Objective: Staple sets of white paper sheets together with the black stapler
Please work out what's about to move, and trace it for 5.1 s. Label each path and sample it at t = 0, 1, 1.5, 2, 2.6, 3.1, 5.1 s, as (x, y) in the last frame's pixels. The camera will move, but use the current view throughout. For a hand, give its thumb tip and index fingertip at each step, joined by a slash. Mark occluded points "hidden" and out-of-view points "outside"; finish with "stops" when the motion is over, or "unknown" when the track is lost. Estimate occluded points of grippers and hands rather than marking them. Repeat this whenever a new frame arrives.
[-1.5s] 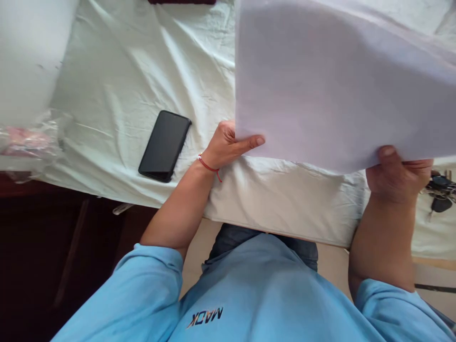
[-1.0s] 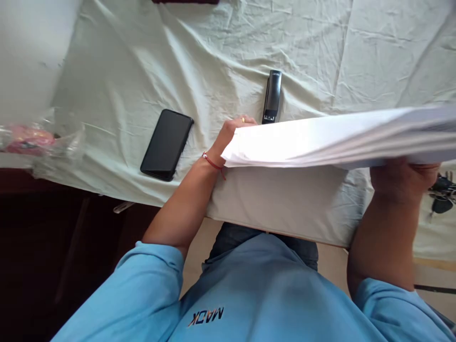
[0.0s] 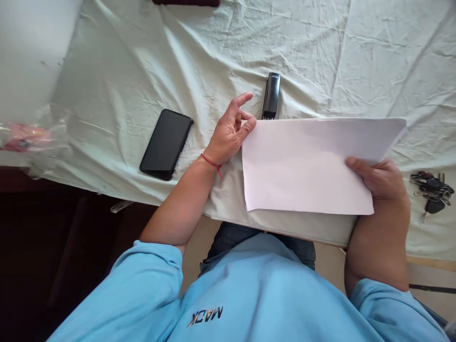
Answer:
stack of white paper sheets: (316, 165) (316, 159) (316, 157) (314, 157) (316, 167) (317, 162) (307, 158)
left hand: (259, 121)/(257, 103) (258, 128)/(252, 128) (262, 125)/(250, 139) (257, 124)/(253, 130) (254, 127)/(252, 133) (262, 118)/(259, 124) unknown
right hand: (343, 160)/(350, 158) (369, 144)/(364, 142) (370, 144)/(365, 141) (363, 144)/(359, 144) (358, 156)/(354, 154) (363, 153)/(361, 154) (361, 155)/(364, 160)

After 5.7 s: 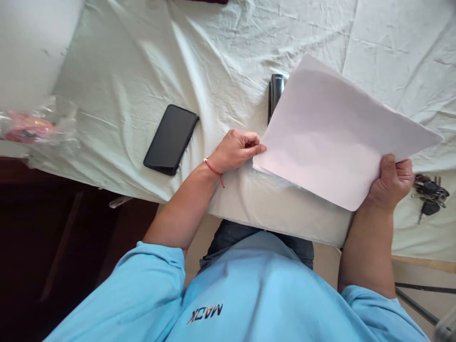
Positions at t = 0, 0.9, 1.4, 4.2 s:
stack of white paper sheets: (338, 135) (339, 126) (341, 122) (339, 122)
right hand: (387, 155)/(385, 156) (396, 154)/(386, 157) (398, 154)/(387, 162) (392, 155)/(380, 159)

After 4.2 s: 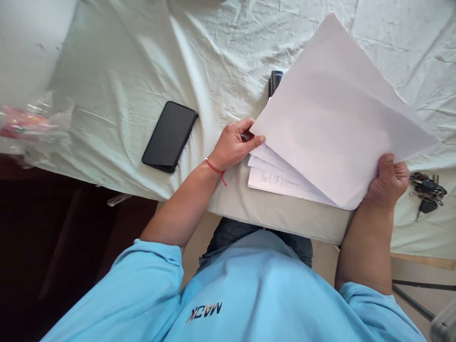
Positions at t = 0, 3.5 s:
stack of white paper sheets: (338, 120) (327, 91)
right hand: (391, 153)/(378, 157) (393, 136)/(397, 132)

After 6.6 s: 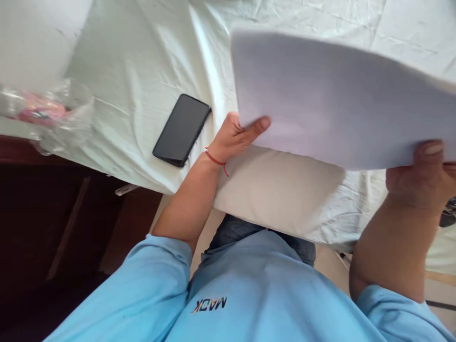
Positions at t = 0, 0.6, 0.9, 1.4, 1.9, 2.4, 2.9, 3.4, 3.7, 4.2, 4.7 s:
stack of white paper sheets: (342, 103) (325, 170) (322, 172) (326, 170) (324, 169) (331, 158) (331, 158) (329, 159) (325, 166) stops
right hand: (423, 153)/(412, 136) (369, 158)/(371, 159) (361, 160)/(361, 163) (376, 154)/(368, 157) (378, 153)/(371, 151) (386, 149)/(378, 148) (385, 150)/(378, 149) (378, 155)/(376, 154) (375, 157)/(373, 154) (373, 157)/(370, 154) (372, 157)/(368, 154)

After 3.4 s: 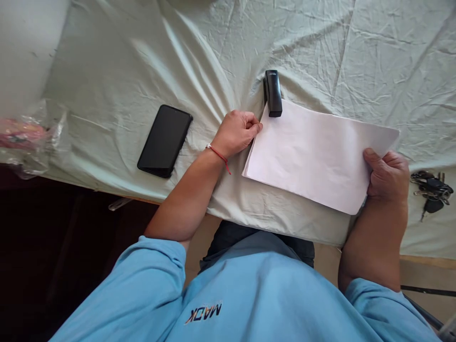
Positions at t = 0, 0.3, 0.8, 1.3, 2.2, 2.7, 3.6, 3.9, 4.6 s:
stack of white paper sheets: (317, 157) (315, 164) (314, 164) (314, 165) (313, 165) (311, 165) (319, 158) (313, 157) (311, 158)
black stapler: (273, 93) (273, 94) (270, 89) (270, 93) (268, 89) (267, 88) (267, 83) stops
left hand: (261, 126)/(258, 133) (273, 119)/(276, 98) (263, 108)/(271, 102) (276, 118)/(279, 99) (263, 113)/(274, 101) (263, 120)/(276, 114) (267, 151)/(257, 146) (261, 148)/(243, 156) (256, 147)/(240, 154)
right hand: (364, 150)/(363, 148) (361, 151)/(360, 149) (360, 151)/(357, 149) (358, 152)/(356, 149) (356, 151)/(353, 148) (359, 150)/(357, 147) (370, 151)/(368, 144) (363, 149)/(360, 141) (352, 150)/(349, 149)

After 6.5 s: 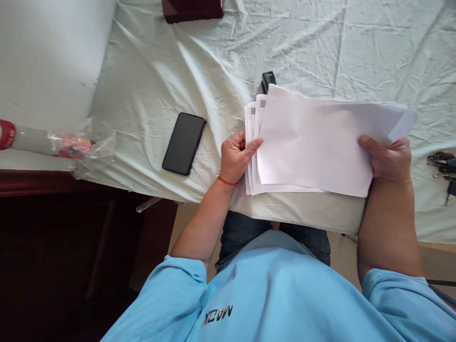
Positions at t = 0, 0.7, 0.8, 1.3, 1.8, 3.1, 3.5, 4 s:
stack of white paper sheets: (318, 143) (324, 133) (324, 129) (325, 132) (327, 132) (327, 132) (326, 135) (326, 138)
left hand: (262, 139)/(252, 147) (260, 135)/(249, 146) (260, 134)/(248, 147) (259, 134)/(251, 147) (252, 129)/(244, 151) (261, 137)/(247, 128) (266, 145)/(249, 125) (261, 134)/(259, 141)
right hand: (357, 140)/(370, 141) (365, 133)/(372, 130) (366, 132)/(374, 128) (367, 132)/(375, 127) (366, 132)/(375, 130) (371, 140)/(387, 136) (370, 141)/(385, 135) (372, 143)/(390, 133)

